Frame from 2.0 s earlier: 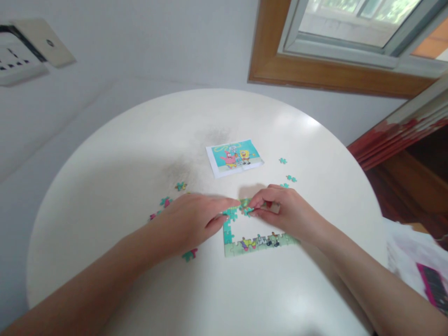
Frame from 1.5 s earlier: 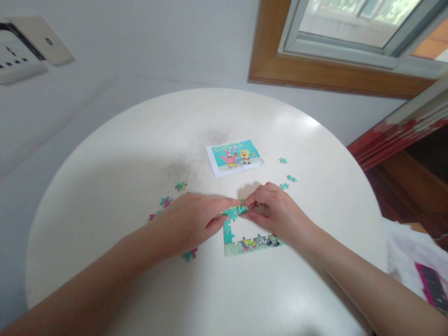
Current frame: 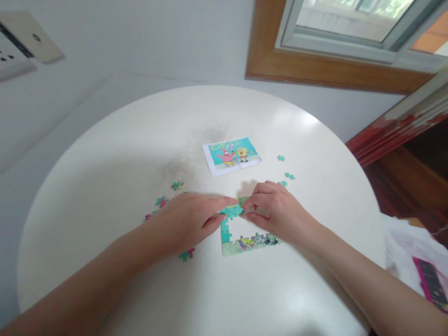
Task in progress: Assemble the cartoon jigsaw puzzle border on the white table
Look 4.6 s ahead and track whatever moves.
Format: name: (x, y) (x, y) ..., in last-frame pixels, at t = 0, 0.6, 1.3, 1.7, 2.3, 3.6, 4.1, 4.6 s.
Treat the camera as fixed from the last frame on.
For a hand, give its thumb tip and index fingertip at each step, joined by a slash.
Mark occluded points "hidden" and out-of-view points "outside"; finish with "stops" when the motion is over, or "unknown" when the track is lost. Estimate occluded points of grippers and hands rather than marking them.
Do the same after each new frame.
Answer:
right hand: (245, 214)/(245, 214) (269, 213)/(264, 223) (268, 211)/(263, 219) (247, 221)/(245, 210) (245, 218)/(246, 213) (248, 217)/(248, 214) (249, 218)/(244, 215) (248, 220)/(243, 222)

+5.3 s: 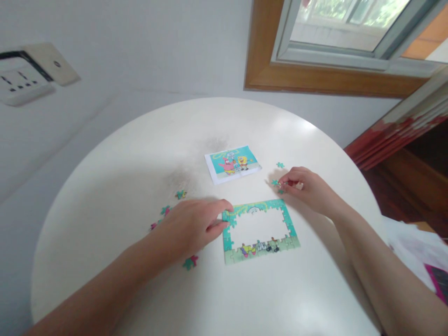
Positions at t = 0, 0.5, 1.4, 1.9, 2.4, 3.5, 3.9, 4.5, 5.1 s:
teal jigsaw piece: (275, 183) (282, 176) (285, 173) (290, 167) (276, 177) stops
left hand: (222, 221)/(227, 215) (222, 221)/(227, 216) (222, 219)/(228, 216) (223, 219)/(228, 215) (219, 214)/(226, 211) stops
right hand: (282, 185)/(279, 189) (288, 177)/(285, 182) (289, 171)/(289, 176) (294, 165)/(294, 169) (281, 175)/(279, 176) (290, 190)/(285, 188) (293, 190)/(287, 187) (290, 191)/(283, 189) (292, 192)/(288, 192)

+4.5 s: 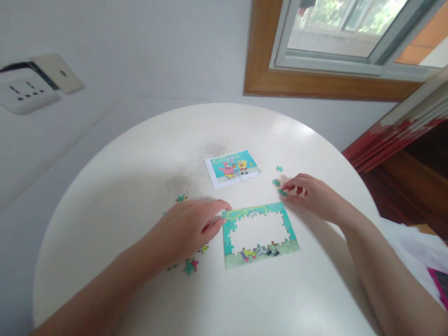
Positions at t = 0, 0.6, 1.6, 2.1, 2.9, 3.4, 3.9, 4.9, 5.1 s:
teal jigsaw piece: (283, 193) (284, 195) (239, 227) (239, 225) (243, 230) (247, 227) (247, 226) (260, 215) (281, 187)
left hand: (219, 218)/(226, 214) (220, 218)/(226, 214) (223, 226)/(231, 223) stops
right hand: (289, 195)/(283, 193) (291, 195)/(288, 196) (245, 229)/(242, 233) (250, 228)/(244, 231) (257, 251)/(244, 229) (260, 250)/(247, 226) (257, 241)/(248, 224) (265, 216)/(265, 219) (284, 185)/(285, 189)

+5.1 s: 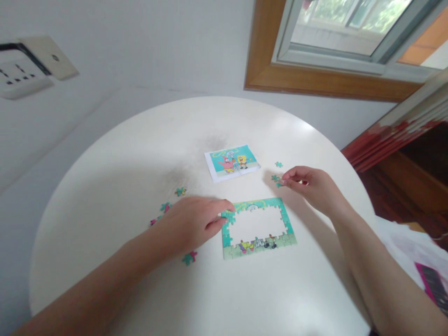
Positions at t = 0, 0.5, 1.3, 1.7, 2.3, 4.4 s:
teal jigsaw piece: (280, 182) (282, 170) (279, 173) stops
left hand: (222, 217)/(230, 214) (203, 192)/(208, 186) (175, 184)/(183, 178) (163, 187)/(168, 186) (158, 203)/(167, 204) (157, 250)/(170, 248)
right hand: (283, 180)/(283, 184) (287, 166)/(286, 169) (294, 162)/(293, 163) (299, 162)/(297, 163) (298, 163)/(297, 164) (300, 162)/(299, 161)

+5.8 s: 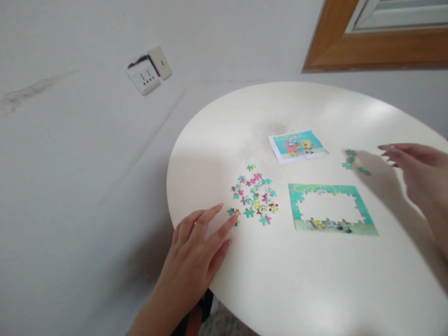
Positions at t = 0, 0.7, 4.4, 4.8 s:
left hand: (220, 239)/(235, 217) (236, 229)/(249, 214) (256, 189)/(257, 183) (261, 182)/(258, 182)

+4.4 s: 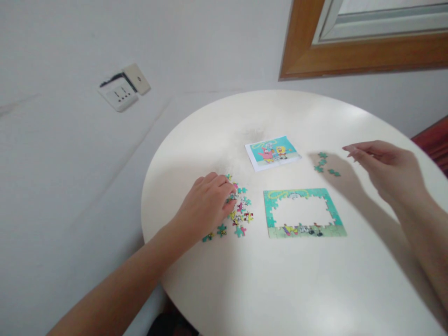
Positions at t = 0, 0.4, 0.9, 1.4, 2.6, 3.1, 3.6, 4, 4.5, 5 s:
left hand: (233, 200)/(234, 194) (235, 193)/(235, 192) (292, 196)/(290, 199) (301, 203)/(304, 202) (302, 220)/(306, 216) (300, 198)/(297, 183) (292, 199)/(293, 196) (291, 201)/(289, 199) stops
right hand: (349, 150)/(346, 149) (348, 149)/(344, 151) (323, 182)/(315, 186) (307, 194)/(308, 207) (310, 193)/(315, 204) (310, 191)/(312, 200) (306, 199)/(305, 205) (306, 205)/(300, 200) (302, 203)/(299, 202) (303, 203)/(299, 202)

